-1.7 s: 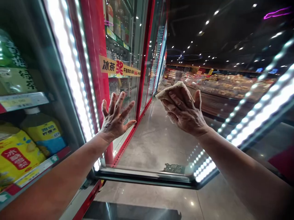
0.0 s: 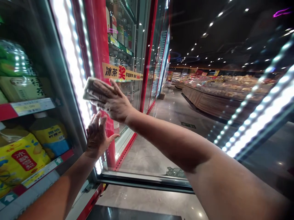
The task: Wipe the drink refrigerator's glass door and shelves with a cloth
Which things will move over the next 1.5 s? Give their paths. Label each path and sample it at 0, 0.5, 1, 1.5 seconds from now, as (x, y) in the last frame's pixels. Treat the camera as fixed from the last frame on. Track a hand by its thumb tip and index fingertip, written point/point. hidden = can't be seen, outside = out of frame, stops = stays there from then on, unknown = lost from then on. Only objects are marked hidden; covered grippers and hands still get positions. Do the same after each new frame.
beige cleaning cloth: (96, 92) (142, 92) (178, 90) (183, 108)
left hand: (118, 133)/(106, 115) (119, 129)/(109, 108) (123, 128)/(115, 103) (124, 127)/(117, 104)
right hand: (106, 106)/(94, 104) (140, 110)/(126, 101) (168, 111)/(161, 97) (177, 120)/(174, 109)

